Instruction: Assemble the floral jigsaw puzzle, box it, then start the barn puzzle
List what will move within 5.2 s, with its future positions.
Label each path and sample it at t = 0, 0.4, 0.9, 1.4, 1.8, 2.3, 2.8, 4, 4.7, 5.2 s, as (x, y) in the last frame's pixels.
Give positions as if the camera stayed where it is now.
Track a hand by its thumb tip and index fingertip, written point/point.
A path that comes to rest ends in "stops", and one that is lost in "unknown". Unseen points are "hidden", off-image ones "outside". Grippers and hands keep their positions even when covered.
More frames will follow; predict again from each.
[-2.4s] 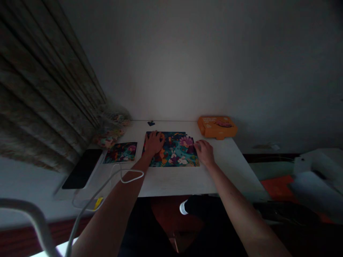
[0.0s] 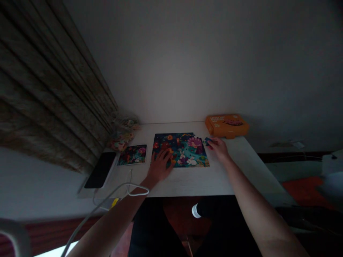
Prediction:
floral jigsaw puzzle: (180, 149) (180, 149) (180, 149) (180, 149) (180, 149) (180, 149) (180, 149) (179, 149) (179, 162) (181, 166)
dark blue jigsaw corner piece: (208, 141) (198, 133) hidden hidden hidden hidden hidden hidden hidden hidden
left hand: (173, 163)/(172, 154) (173, 163)/(173, 154) (173, 163)/(172, 154) (172, 163)/(173, 154) (173, 162)/(173, 155) (172, 162)/(173, 155) (172, 162)/(170, 153) (172, 160)/(171, 152) (173, 174)/(169, 162) (154, 186)/(156, 178)
right hand: (207, 140)/(209, 140) (197, 132)/(197, 131) (195, 137)/(196, 135) (192, 142)/(195, 136) (189, 143)/(195, 136) (189, 143)/(195, 136) (192, 156)/(195, 147) (195, 160)/(197, 153) (198, 172)/(199, 163) (179, 185)/(179, 173)

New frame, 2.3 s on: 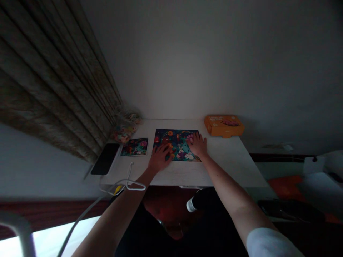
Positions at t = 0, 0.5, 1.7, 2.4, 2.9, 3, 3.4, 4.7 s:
floral jigsaw puzzle: (177, 144) (177, 144) (178, 145) (177, 156) (179, 159) (180, 159) (203, 159) (209, 155)
left hand: (171, 156)/(172, 149) (171, 156)/(169, 147) (171, 154)/(170, 147) (171, 167)/(168, 156) (153, 176)/(156, 170) (155, 177)/(157, 170) (183, 178)/(184, 171) (161, 157)/(161, 152)
right hand: (187, 140)/(193, 134) (189, 151)/(193, 143) (192, 155)/(194, 149) (194, 166)/(195, 158) (176, 176)/(177, 166) (173, 177)/(173, 166) (201, 174)/(199, 167) (224, 163)/(231, 157)

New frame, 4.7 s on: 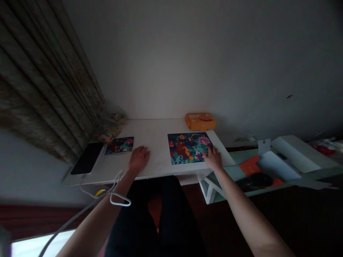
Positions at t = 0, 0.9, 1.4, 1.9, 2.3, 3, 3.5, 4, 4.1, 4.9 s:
floral jigsaw puzzle: (191, 147) (164, 151) (165, 155) (165, 151) (166, 152) (166, 154) (163, 156) stops
dark blue jigsaw corner piece: hidden hidden hidden (150, 128) (143, 129) stops
orange flower jigsaw piece: hidden hidden hidden hidden hidden hidden (157, 132) (154, 131) (153, 131) (147, 122)
left hand: (148, 152)/(147, 148) (155, 139)/(151, 135) (156, 135)/(151, 138) (155, 124)/(151, 130) (165, 142)/(163, 137) (164, 144)/(162, 138) (161, 135)/(160, 130) (158, 132)/(155, 129) (158, 132)/(154, 128) (149, 122)/(147, 119)
right hand: (203, 152)/(209, 147) (171, 139)/(173, 134) (167, 136)/(173, 138) (165, 127)/(172, 133) (166, 127)/(173, 134) (166, 123)/(169, 128) (162, 139)/(164, 136) (164, 126)/(165, 133) (165, 124)/(166, 132) (155, 137)/(157, 140)

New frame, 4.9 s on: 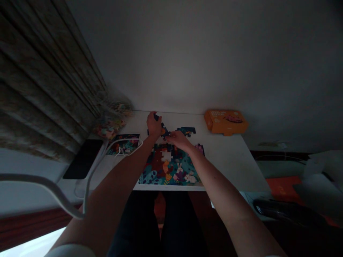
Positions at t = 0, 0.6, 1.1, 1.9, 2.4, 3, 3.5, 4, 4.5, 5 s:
left hand: (160, 117)/(157, 113) (161, 120)/(158, 113) (150, 150)/(154, 140) (155, 131)/(157, 125) (160, 126)/(160, 118) (161, 131)/(163, 127) (171, 150)/(168, 144) (169, 142)/(164, 146) (169, 146)/(169, 143) (169, 156)/(165, 152)
right hand: (165, 138)/(168, 142) (176, 133)/(178, 133) (165, 152)/(163, 140) (180, 133)/(183, 128) (176, 136)/(178, 130) (178, 132)/(175, 131) (175, 147)/(179, 143) (172, 145)/(179, 144) (175, 137)/(178, 148) (170, 130)/(172, 130)

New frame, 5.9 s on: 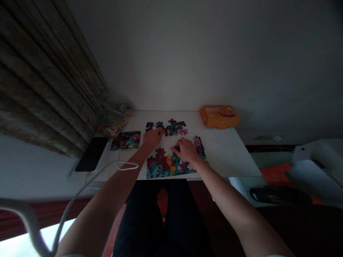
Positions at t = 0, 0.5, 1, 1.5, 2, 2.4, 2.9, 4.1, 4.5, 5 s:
left hand: (163, 130)/(159, 134) (168, 151)/(162, 149) (169, 148)/(165, 146) (166, 128)/(162, 130) (164, 155)/(162, 150) (165, 159)/(164, 154) (188, 148)/(191, 142) (157, 164)/(154, 154) (155, 165)/(152, 155) (155, 155)/(155, 154)
right hand: (171, 147)/(178, 145) (173, 137)/(178, 146) (172, 125)/(174, 135) (171, 150)/(172, 146) (169, 142)/(173, 147) (179, 130)/(182, 128) (197, 148)/(200, 144) (208, 163)/(204, 153) (194, 146)/(196, 140) (181, 134)/(185, 128)

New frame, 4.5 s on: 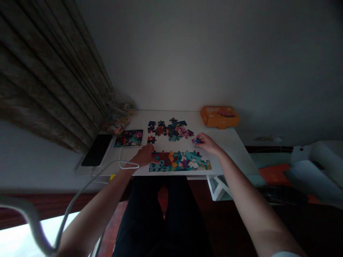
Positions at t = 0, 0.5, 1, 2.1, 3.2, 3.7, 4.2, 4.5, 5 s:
left hand: (156, 162)/(154, 153) (157, 153)/(157, 151) (157, 146)/(156, 143) (173, 150)/(169, 149) (173, 148)/(172, 148) (174, 130)/(174, 137) (173, 132)/(171, 138) (172, 129)/(172, 135) (171, 130)/(169, 130)
right hand: (194, 145)/(196, 139) (182, 133)/(186, 128) (181, 134)/(187, 126) (182, 150)/(188, 150) (177, 148)/(175, 148) unknown

